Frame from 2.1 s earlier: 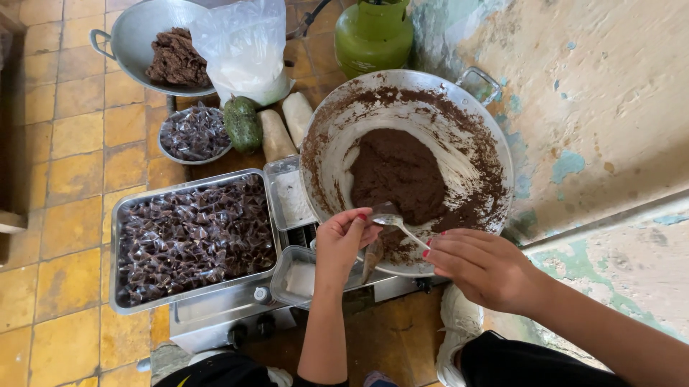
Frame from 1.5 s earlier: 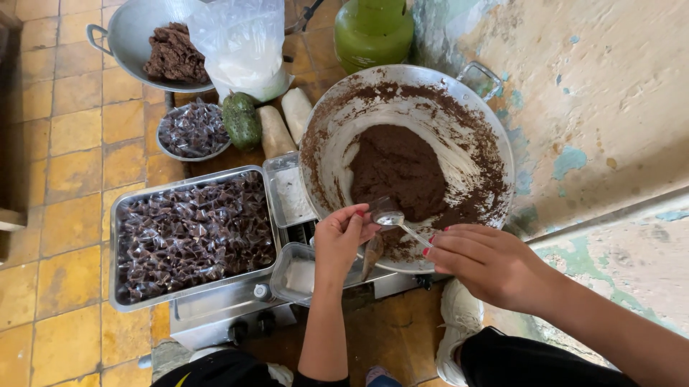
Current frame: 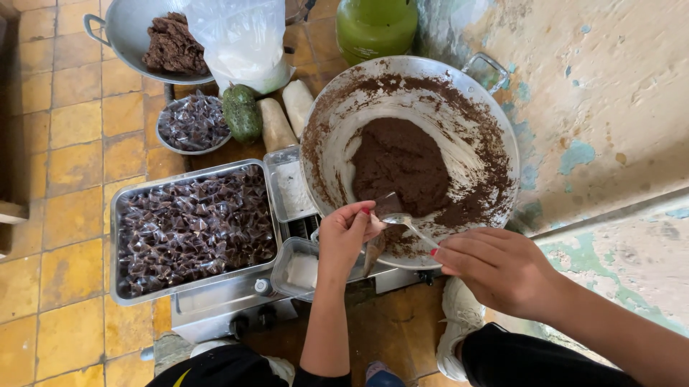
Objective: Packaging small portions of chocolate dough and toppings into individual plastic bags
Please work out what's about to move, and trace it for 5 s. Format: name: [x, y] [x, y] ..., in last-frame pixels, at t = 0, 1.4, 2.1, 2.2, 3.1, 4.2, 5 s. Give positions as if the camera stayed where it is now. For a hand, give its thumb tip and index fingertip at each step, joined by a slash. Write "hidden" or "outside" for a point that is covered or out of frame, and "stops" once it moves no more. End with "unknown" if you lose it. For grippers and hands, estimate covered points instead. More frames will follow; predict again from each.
metal spoon: [413, 228] [427, 215] [422, 217] [424, 214] [402, 217] [407, 220] [413, 215]
small clear plastic wrapper with chocolate dough: [385, 206] [368, 204] [366, 205] [367, 206] [375, 204] stops
left hand: [365, 210]/[373, 205] [343, 207]/[351, 202] [344, 206]/[351, 199] [344, 207]/[350, 199] [353, 206]/[361, 199] stops
right hand: [446, 268]/[438, 253] [446, 224]/[442, 215] [444, 208]/[432, 211] [451, 200]/[438, 209] [432, 257]/[422, 243] [432, 262]/[428, 246] [439, 264]/[432, 249]

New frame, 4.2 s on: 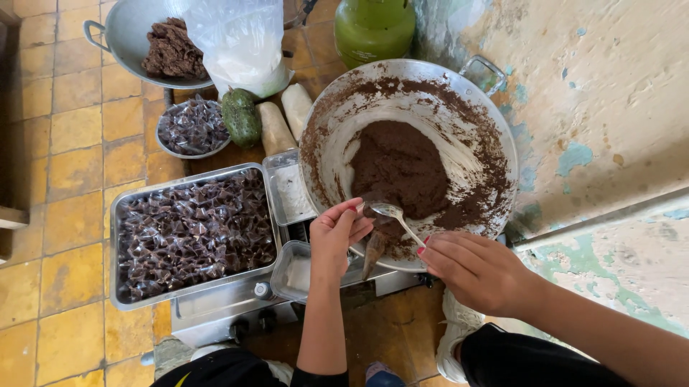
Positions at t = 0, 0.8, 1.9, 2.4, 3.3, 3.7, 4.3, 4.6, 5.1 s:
small clear plastic wrapper with chocolate dough: [374, 206] [376, 208] [376, 214] [379, 208] [410, 205] [420, 224] [419, 249] [418, 250] [434, 251]
left hand: [352, 208]/[359, 201] [352, 206]/[361, 199] [356, 208]/[365, 200] [357, 207]/[364, 197] [388, 202]/[393, 191] [398, 217]/[409, 207] [400, 242]/[412, 229] [403, 246]/[413, 235] [410, 255]/[414, 235]
right hand: [429, 265]/[425, 249] [436, 267]/[429, 251] [441, 251]/[435, 237] [431, 278]/[423, 260] [450, 282]/[437, 267] [461, 256]/[468, 238] [430, 262]/[433, 254] [421, 263]/[426, 254] [447, 255]/[449, 231]

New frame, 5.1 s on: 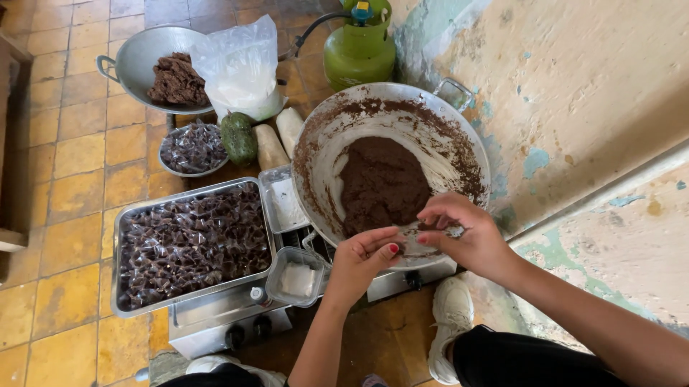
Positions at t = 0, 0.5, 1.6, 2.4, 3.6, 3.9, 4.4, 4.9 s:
small clear plastic wrapper with chocolate dough: [412, 240] [407, 245] [401, 241] [401, 238] [390, 239] [394, 236] stops
left hand: [392, 246]/[396, 230] [399, 251]/[403, 236] [391, 239]/[397, 233] [390, 239]/[399, 233] [380, 231]/[386, 220] [383, 236]/[390, 227] stops
right hand: [422, 241]/[423, 218] [414, 259]/[411, 243] [412, 254]/[412, 237] [413, 244]/[414, 232] [404, 247]/[397, 228] [409, 237]/[395, 226] stops

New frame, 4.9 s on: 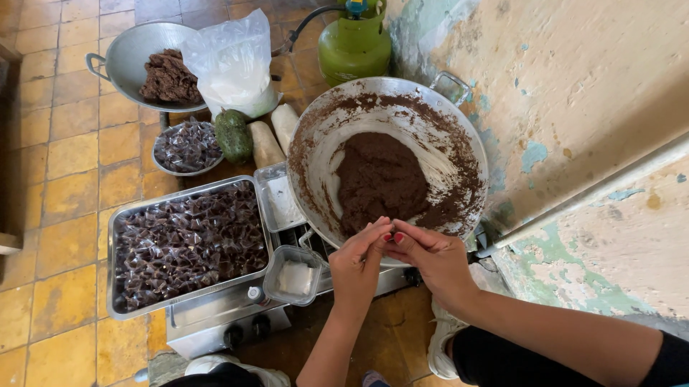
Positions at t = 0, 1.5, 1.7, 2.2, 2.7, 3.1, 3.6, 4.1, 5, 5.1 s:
small clear plastic wrapper with chocolate dough: [392, 234] [390, 241] [392, 244] [389, 245] [392, 244] [386, 227] [393, 222] [391, 231] [364, 231] [361, 233]
left hand: [384, 235]/[387, 223] [381, 235]/[393, 227] [385, 238]/[396, 228] [383, 238]/[391, 231] [385, 243]/[393, 238] [384, 239]/[357, 210] [385, 238]/[386, 227] [378, 239]/[381, 227] [366, 249]/[355, 233] [358, 243]/[352, 231]
right hand: [402, 238]/[394, 222] [407, 250]/[402, 239] [407, 250]/[401, 241] [402, 256]/[395, 241] [406, 242]/[399, 234] [409, 239]/[408, 237] [407, 246]/[401, 238] [403, 233]/[393, 218] [381, 241]/[382, 233] [372, 244]/[374, 236]

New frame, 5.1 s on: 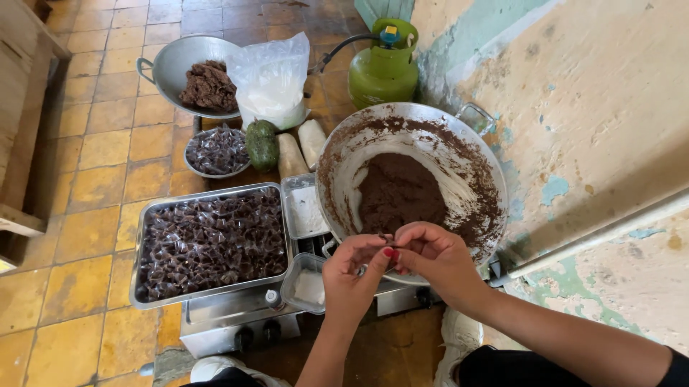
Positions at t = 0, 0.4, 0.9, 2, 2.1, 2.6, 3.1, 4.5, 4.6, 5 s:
left hand: [386, 252]/[382, 241] [369, 241]/[380, 234] [376, 242]/[389, 237] [378, 245]/[389, 240] [372, 243]/[383, 237] [379, 245]/[390, 240] [383, 249]/[390, 241] [392, 253]/[392, 244] stops
right hand: [400, 255]/[402, 248] [392, 273]/[392, 252] [399, 279]/[393, 269] [402, 266]/[403, 259] [400, 271]/[400, 265] [402, 278]/[399, 272] [403, 264]/[410, 255] [410, 259]/[411, 237] [412, 258]/[412, 236] [409, 261]/[415, 242]

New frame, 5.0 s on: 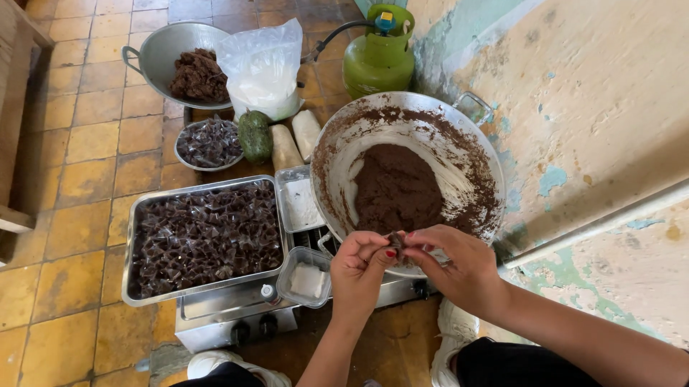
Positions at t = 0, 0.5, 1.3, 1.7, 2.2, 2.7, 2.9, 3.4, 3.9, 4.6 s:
small clear plastic wrapper with chocolate dough: [396, 243] [397, 239] [422, 242] [475, 255] [490, 256] [490, 253] [488, 252] [486, 257] [485, 259] [453, 249]
left hand: [388, 249]/[386, 242] [393, 252]/[392, 239] [411, 249]/[417, 242] [466, 263]/[464, 253] [477, 264]/[476, 256] [482, 268]/[478, 257] [478, 264]/[475, 255] [475, 264]/[472, 255] [471, 266]/[470, 254] [426, 235]/[430, 234]
right hand: [407, 256]/[413, 237] [410, 248]/[413, 228] [435, 254]/[436, 234] [487, 266]/[491, 244] [503, 272]/[503, 249] [503, 265]/[506, 244] [503, 267]/[505, 246] [499, 270]/[498, 256] [495, 274]/[494, 254] [467, 265]/[469, 248]

